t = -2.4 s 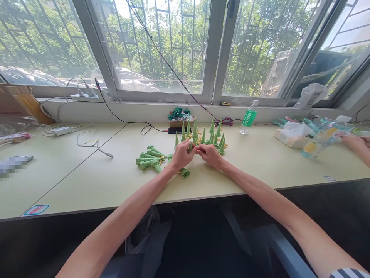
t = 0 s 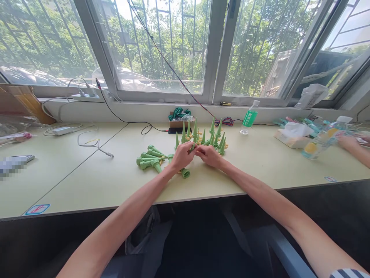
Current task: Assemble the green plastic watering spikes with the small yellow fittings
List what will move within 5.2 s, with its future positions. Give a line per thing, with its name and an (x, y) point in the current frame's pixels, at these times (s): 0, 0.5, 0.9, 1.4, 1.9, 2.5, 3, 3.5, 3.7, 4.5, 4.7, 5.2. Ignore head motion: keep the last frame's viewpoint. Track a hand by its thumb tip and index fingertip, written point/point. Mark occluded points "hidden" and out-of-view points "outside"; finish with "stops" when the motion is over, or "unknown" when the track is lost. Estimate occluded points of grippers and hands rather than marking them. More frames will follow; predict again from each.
green plastic watering spike: (192, 148) (191, 148) (191, 147) (193, 150) (194, 151) (195, 156) (197, 157) (199, 155) (199, 152) (194, 149) (187, 142) (166, 127)
small yellow fitting: hidden hidden (195, 151) hidden hidden hidden (199, 148) (200, 147) (201, 146) (185, 134) (181, 131) (170, 124)
left hand: (197, 148)/(196, 151) (197, 147)/(196, 151) (197, 145)/(195, 151) (195, 141)/(197, 146) (196, 142)/(197, 149) (200, 150)/(194, 156) (199, 152)/(199, 157) (200, 156)/(197, 159) (200, 155)/(197, 158) (198, 149)/(197, 150) (190, 142)/(188, 146) (164, 122)/(165, 129)
right hand: (194, 152)/(199, 156) (194, 152)/(197, 156) (193, 152)/(201, 157) (191, 156)/(202, 158) (191, 157)/(202, 159) (199, 145)/(203, 152) (197, 147)/(198, 149) (204, 142)/(201, 148) (206, 140)/(202, 147) (203, 143)/(204, 152) (201, 144)/(204, 154) (196, 149)/(200, 156)

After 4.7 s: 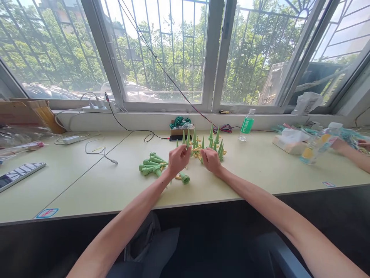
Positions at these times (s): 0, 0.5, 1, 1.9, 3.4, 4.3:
green plastic watering spike: (187, 148) (168, 135) (172, 148) hidden hidden hidden
green plastic watering spike: hidden (172, 170) (172, 170) (172, 170) (173, 164) (177, 158)
small yellow fitting: (182, 139) (172, 132) hidden hidden hidden hidden
left hand: (190, 148)/(188, 153) (166, 130)/(167, 137) (174, 143)/(171, 148) (180, 149)/(177, 154) (181, 155)/(174, 158) (178, 146)/(173, 153)
right hand: (201, 151)/(204, 160) (196, 156)/(200, 163) (197, 156)/(201, 164) (201, 153)/(205, 162) (193, 167)/(194, 167) (184, 178)/(186, 175)

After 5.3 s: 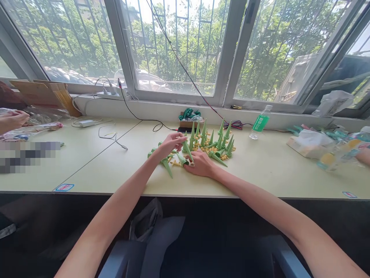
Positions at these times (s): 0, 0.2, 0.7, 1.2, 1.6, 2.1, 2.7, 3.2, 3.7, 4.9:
left hand: (188, 139)/(183, 141) (189, 140)/(183, 142) (189, 140)/(184, 142) (191, 141)/(185, 144) (192, 143)/(186, 146) (193, 144)/(187, 147) stops
right hand: (185, 164)/(188, 163) (186, 165)/(186, 163) (189, 162)/(188, 162) (201, 152)/(198, 154) (201, 152)/(196, 154) (203, 153)/(195, 152) (203, 153)/(196, 154) (203, 153)/(195, 153) (204, 153)/(197, 157) (208, 150)/(203, 148)

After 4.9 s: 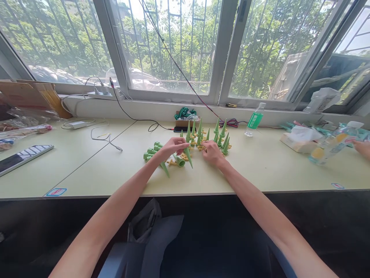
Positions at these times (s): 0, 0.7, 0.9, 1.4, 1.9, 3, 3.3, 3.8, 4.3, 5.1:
green plastic watering spike: (188, 154) (189, 157) (190, 157) (194, 154) (192, 144) (194, 144) (192, 144) (187, 146) (186, 145) (188, 147)
left hand: (191, 144)/(185, 148) (193, 147)/(187, 150) (193, 147)/(187, 150) (194, 146)/(190, 146) (194, 143)/(190, 143) (194, 142)/(191, 141) (194, 143)/(191, 141) (190, 138)/(186, 138) (189, 135)/(185, 139) (190, 137)/(187, 142)
right hand: (204, 149)/(199, 147) (202, 150)/(196, 146) (201, 151)/(196, 150) (201, 149)/(196, 150) (193, 149)/(192, 144) (192, 148)/(195, 146) (192, 149)/(193, 148) (192, 152)/(190, 151) (187, 161)/(190, 162) (189, 161)/(190, 162)

